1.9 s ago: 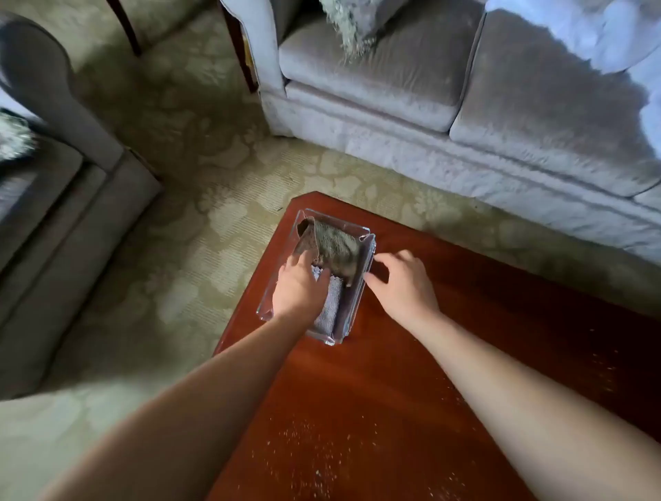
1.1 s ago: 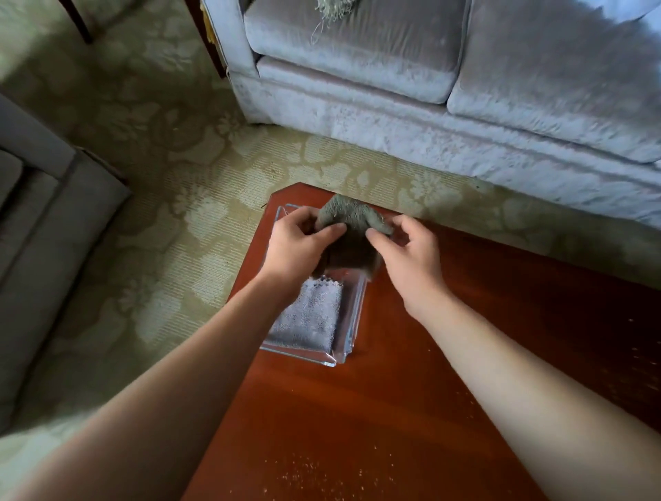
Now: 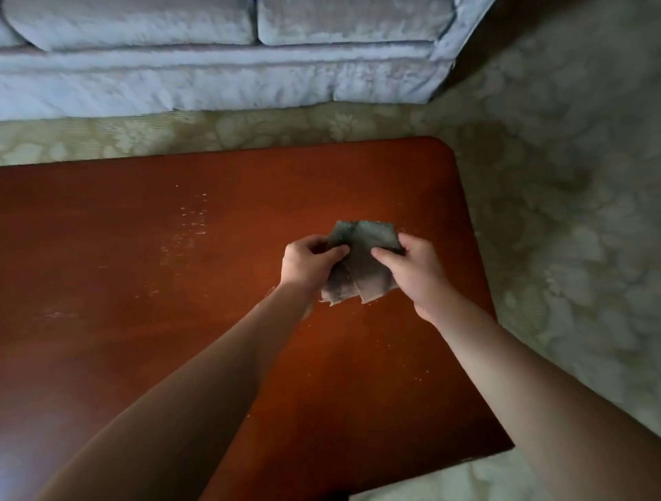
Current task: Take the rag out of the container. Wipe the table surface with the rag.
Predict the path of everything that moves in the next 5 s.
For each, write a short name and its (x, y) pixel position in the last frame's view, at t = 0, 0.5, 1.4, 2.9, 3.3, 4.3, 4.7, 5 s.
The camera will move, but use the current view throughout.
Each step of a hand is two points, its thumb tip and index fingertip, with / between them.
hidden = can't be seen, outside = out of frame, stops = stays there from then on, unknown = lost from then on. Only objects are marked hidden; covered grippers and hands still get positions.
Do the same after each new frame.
dark olive-brown folded rag: (359, 260) (384, 256) (427, 192) (347, 337) (345, 289) (443, 380) (459, 384) (436, 259)
left hand: (346, 249)/(341, 245) (345, 217)/(336, 206) (372, 187)/(350, 174) (336, 444)/(313, 482) (336, 448)/(310, 483) (366, 467)/(351, 491) (388, 466)/(380, 500) (406, 457)/(394, 490)
right hand: (375, 251)/(371, 243) (378, 262)/(382, 238) (425, 202)/(420, 176) (358, 354)/(325, 339) (354, 307)/(327, 279) (458, 398)/(424, 381) (474, 391)/(440, 390) (450, 272)/(424, 246)

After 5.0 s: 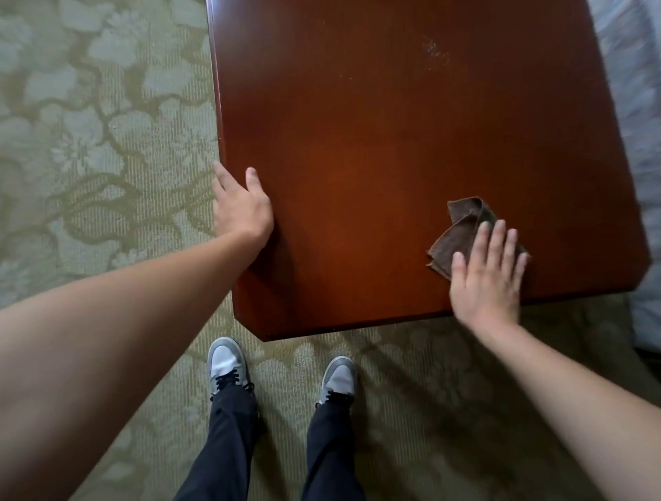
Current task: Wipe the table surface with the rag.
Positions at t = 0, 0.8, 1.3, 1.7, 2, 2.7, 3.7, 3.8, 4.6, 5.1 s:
dark olive-brown folded rag: (475, 243) (502, 186) (239, 169) (238, 111) (240, 178) (455, 105) (560, 85) (482, 80) (551, 159) (619, 241)
left hand: (247, 169)/(213, 163) (216, 140)/(235, 164) (158, 135)/(219, 151) (142, 111)/(197, 125) (149, 96)/(197, 115) (275, 112)/(236, 98) (361, 79)/(325, 65) (359, 81)/(324, 67) (408, 90)/(397, 58) (546, 129)/(551, 106)
right hand: (462, 254)/(492, 227) (491, 195)/(521, 174) (219, 184)/(221, 144) (224, 138)/(234, 95) (224, 202)/(231, 159) (446, 111)/(476, 86) (543, 89)/(570, 81) (466, 90)/(486, 66) (540, 163)/(563, 146) (619, 241)/(639, 237)

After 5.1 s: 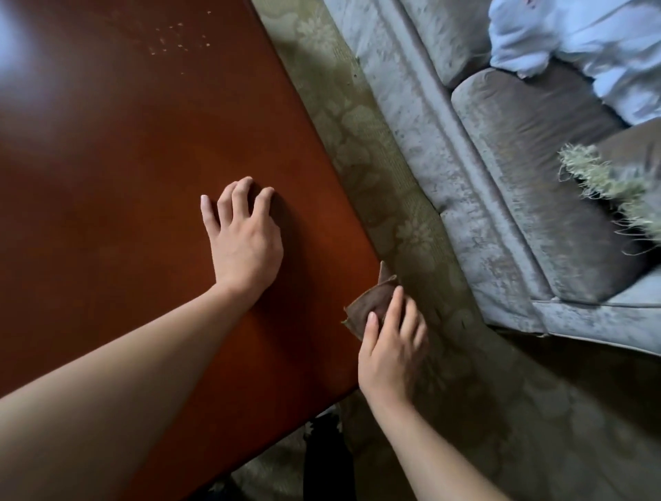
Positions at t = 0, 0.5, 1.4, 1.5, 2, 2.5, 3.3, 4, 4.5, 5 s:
dark olive-brown folded rag: (380, 308) (287, 113) (256, 57) (260, 64) (366, 264) (117, 449) outside outside outside outside
left hand: (265, 220)/(265, 190) (265, 198)/(253, 171) (268, 198)/(254, 171) (267, 198)/(255, 171) (266, 198)/(258, 174) (92, 268)/(87, 238) outside outside outside outside
right hand: (375, 314)/(400, 294) (293, 114)/(303, 95) (259, 55)/(271, 34) (263, 62)/(275, 41) (361, 276)/(374, 240) (103, 486)/(94, 431) outside outside outside outside

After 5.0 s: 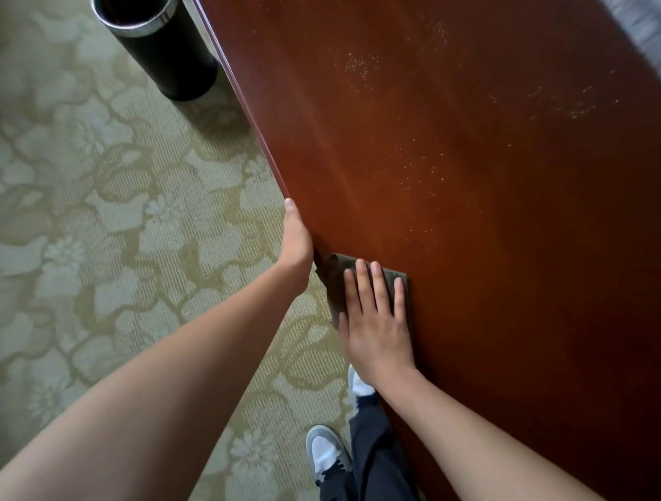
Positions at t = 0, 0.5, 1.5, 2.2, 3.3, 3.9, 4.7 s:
dark olive-brown folded rag: (365, 295) (342, 202) (391, 179) (502, 197) (630, 81) (652, 110) outside
left hand: (287, 197)/(309, 210) (284, 120)/(292, 144) (328, 139)/(305, 126) (475, 110)/(469, 90) (510, 112)/(494, 84) stops
right hand: (345, 312)/(357, 271) (315, 216)/(328, 175) (378, 197)/(378, 163) (482, 212)/(476, 178) (636, 72)/(657, 58) (658, 107)/outside (655, 107)/outside

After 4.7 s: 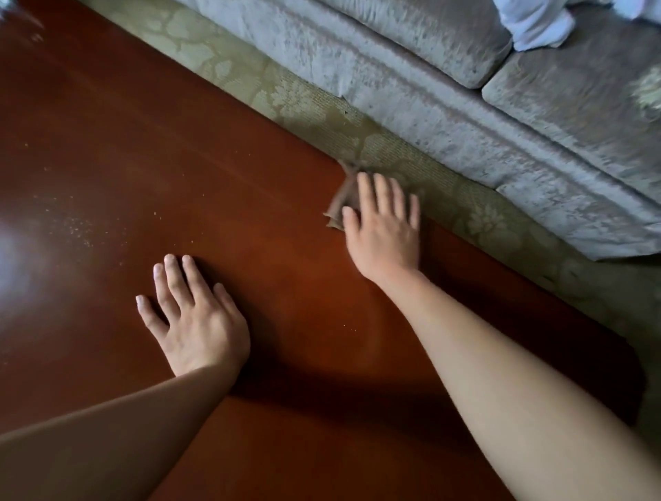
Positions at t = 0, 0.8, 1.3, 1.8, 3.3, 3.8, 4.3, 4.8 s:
dark olive-brown folded rag: (362, 202) (337, 346) (408, 296) (519, 282) (323, 438) outside outside outside
left hand: (211, 288)/(176, 263) (211, 287)/(177, 261) (297, 317)/(304, 274) (392, 282)/(383, 248) outside outside outside outside
right hand: (350, 207)/(369, 175) (323, 370)/(315, 324) (390, 325)/(394, 282) (525, 281)/(535, 256) (295, 474)/(322, 414) outside outside outside

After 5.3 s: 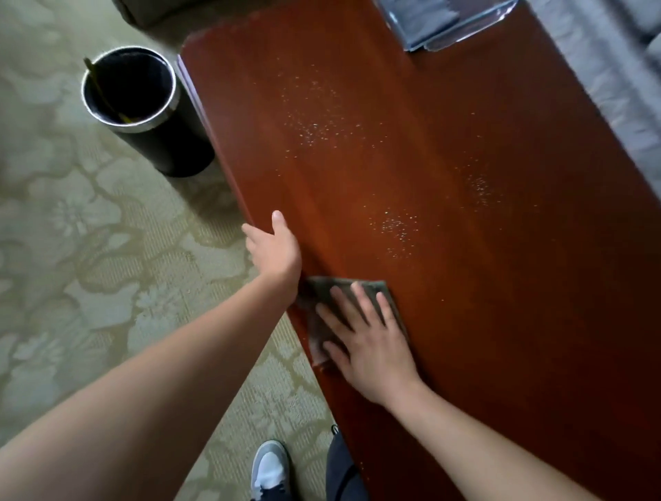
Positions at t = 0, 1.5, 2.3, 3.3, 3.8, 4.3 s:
dark olive-brown folded rag: (349, 318) (479, 223) (511, 235) (611, 152) (608, 167) (660, 235)
left hand: (268, 212)/(240, 226) (407, 187)/(384, 163) (444, 186)/(450, 153) (479, 175)/(476, 143) stops
right hand: (331, 342)/(327, 303) (459, 241)/(466, 202) (487, 249)/(491, 214) (587, 150)/(607, 132) (593, 148)/(623, 145) (642, 222)/outside

